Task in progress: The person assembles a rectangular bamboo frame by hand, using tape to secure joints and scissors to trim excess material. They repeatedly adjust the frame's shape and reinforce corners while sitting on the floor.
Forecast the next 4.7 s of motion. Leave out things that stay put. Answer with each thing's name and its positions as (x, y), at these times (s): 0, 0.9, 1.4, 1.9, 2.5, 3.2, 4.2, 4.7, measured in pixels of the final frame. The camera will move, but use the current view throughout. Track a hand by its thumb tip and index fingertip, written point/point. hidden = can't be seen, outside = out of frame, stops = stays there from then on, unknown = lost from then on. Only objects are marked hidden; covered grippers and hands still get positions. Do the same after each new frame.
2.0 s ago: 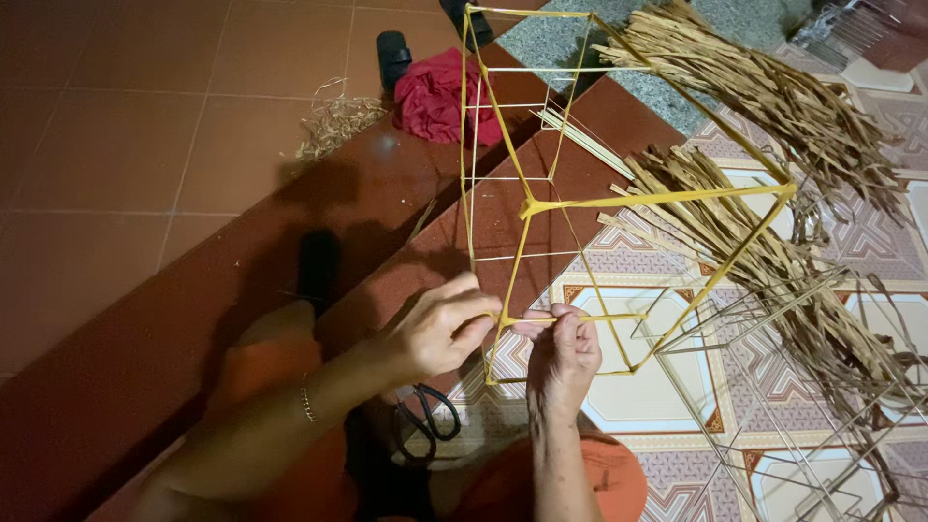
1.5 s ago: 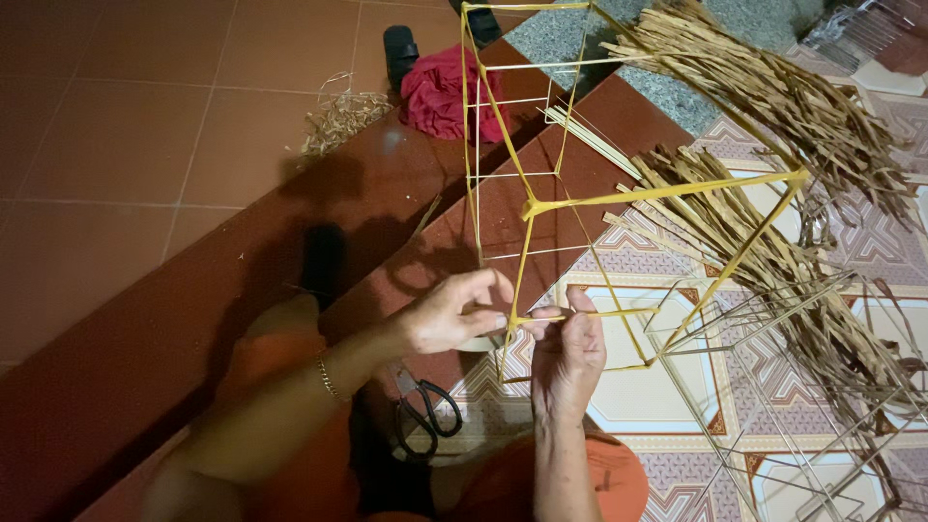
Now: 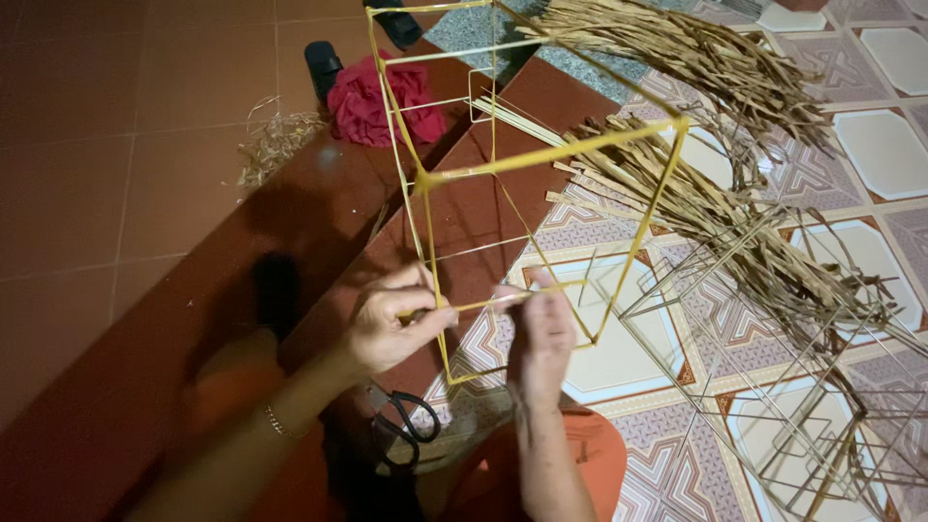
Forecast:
yellow-taped bamboo frame: (515, 188) (557, 113) (577, 144) (580, 143) (574, 142) (580, 140) (576, 139) (584, 139)
roll of yellow tape: hidden (455, 164) (468, 153) (481, 164) (481, 173) (486, 163) (506, 167) (479, 180)
black-handled scissors: (394, 409) (394, 409) (394, 409) (374, 412) (381, 409) (543, 374) (444, 265) (438, 271)
left hand: (454, 318)/(446, 318) (492, 101)/(489, 114) (483, 83)/(485, 90) (491, 113)/(503, 111) (499, 112)/(494, 112) (510, 113)/(508, 114) (522, 114)/(520, 108) (501, 139)/(495, 147)
right hand: (531, 298)/(523, 275) (503, 266)/(513, 271) (540, 221)/(551, 216) (421, 425)/(414, 398) (397, 443)/(410, 388) (547, 384)/(561, 347) (522, 188)/(562, 272) (511, 241)/(560, 290)

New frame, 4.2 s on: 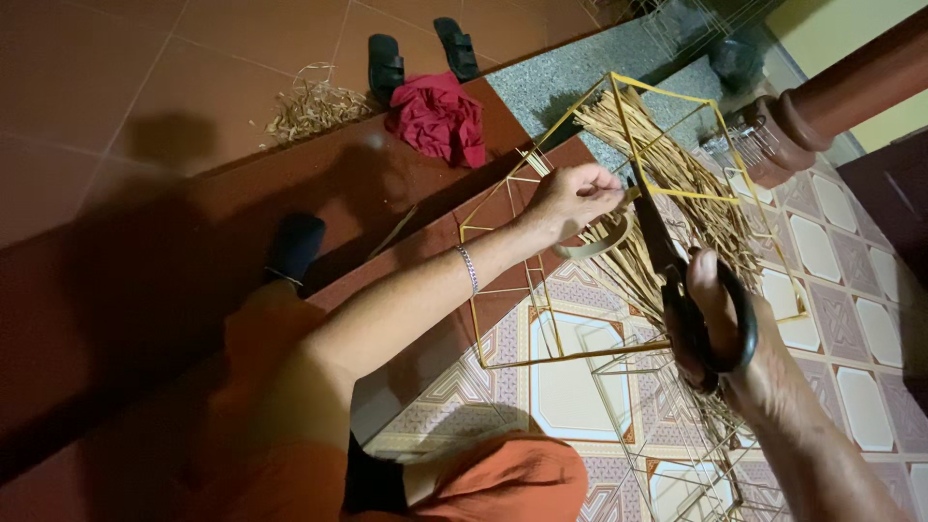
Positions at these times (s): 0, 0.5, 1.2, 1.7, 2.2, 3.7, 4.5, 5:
yellow-taped bamboo frame: (624, 228) (630, 230) (630, 230) (630, 230) (630, 230) (586, 235) (584, 244) (584, 244)
roll of yellow tape: (589, 229) (564, 231) (594, 220) (568, 271) (530, 354) (547, 215) (538, 372) (543, 382)
black-handled scissors: (682, 283) (670, 285) (439, 373) (415, 383) (408, 390) (424, 397) stops
left hand: (622, 197)/(617, 191) (597, 208)/(587, 211) (638, 176)/(631, 179) (611, 241)/(599, 249) (564, 376)/(558, 376) (562, 167)/(561, 173) (556, 374)/(561, 369) (564, 398)/(577, 382)
right hand: (707, 253)/(673, 318) (668, 284)/(657, 331) (429, 394)/(443, 374) (400, 407)/(426, 380) (395, 422)/(408, 394) (628, 375)/(608, 361) (588, 404)/(588, 389) (571, 401)/(575, 401)

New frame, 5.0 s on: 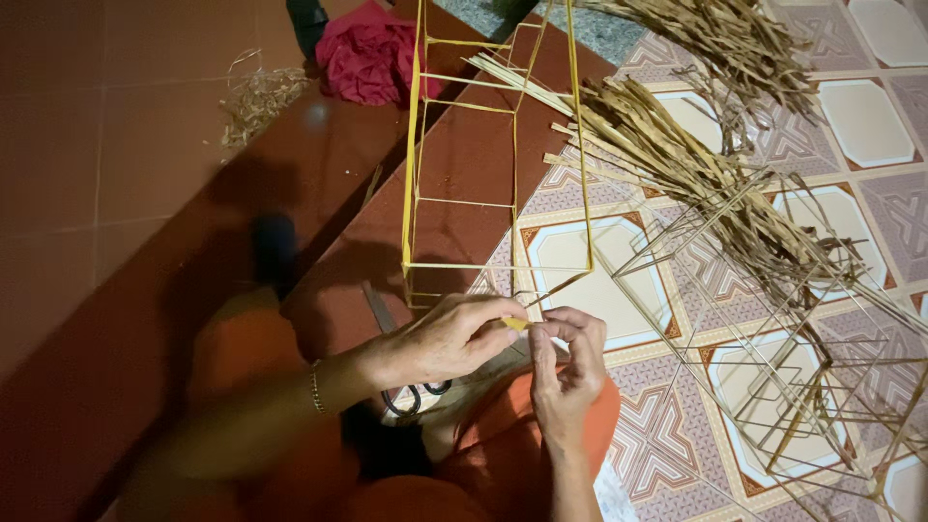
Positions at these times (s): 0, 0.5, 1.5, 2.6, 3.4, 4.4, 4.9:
roll of yellow tape: (493, 322) (532, 307) (493, 301) (360, 268) (359, 261) (374, 274) hidden
left hand: (519, 333)/(533, 310) (523, 330)/(547, 291) (498, 316)/(509, 286) (410, 267)/(428, 258) (418, 274)/(420, 269) (443, 281)/(429, 278) (442, 282)/(422, 277)
right hand: (537, 330)/(542, 329) (591, 285)/(590, 286) (595, 280)/(625, 279) (596, 283)/(591, 276) (581, 276)/(582, 268) (587, 263)/(607, 240) (610, 275)/(585, 272)

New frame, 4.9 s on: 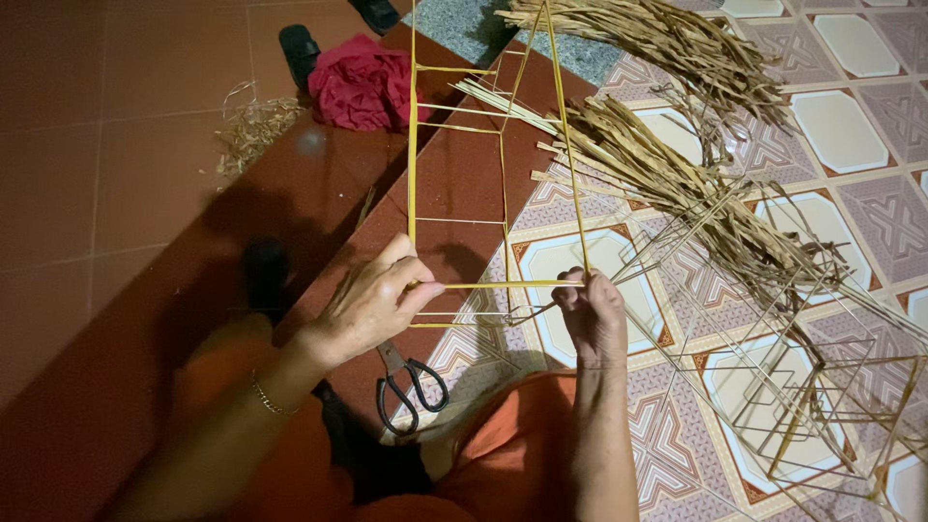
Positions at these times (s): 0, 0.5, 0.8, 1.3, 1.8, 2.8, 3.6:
left hand: (439, 290)/(420, 287) (441, 289)/(422, 286) (441, 287)/(423, 284) (442, 290)/(423, 285) (450, 290)/(432, 285) (450, 292)/(434, 293) (454, 288)/(443, 284)
right hand: (600, 278)/(576, 277) (593, 278)/(593, 277) (554, 277)/(561, 279) (529, 306)/(513, 295) (553, 275)/(546, 262) (581, 275)/(567, 266) (594, 271)/(578, 260)

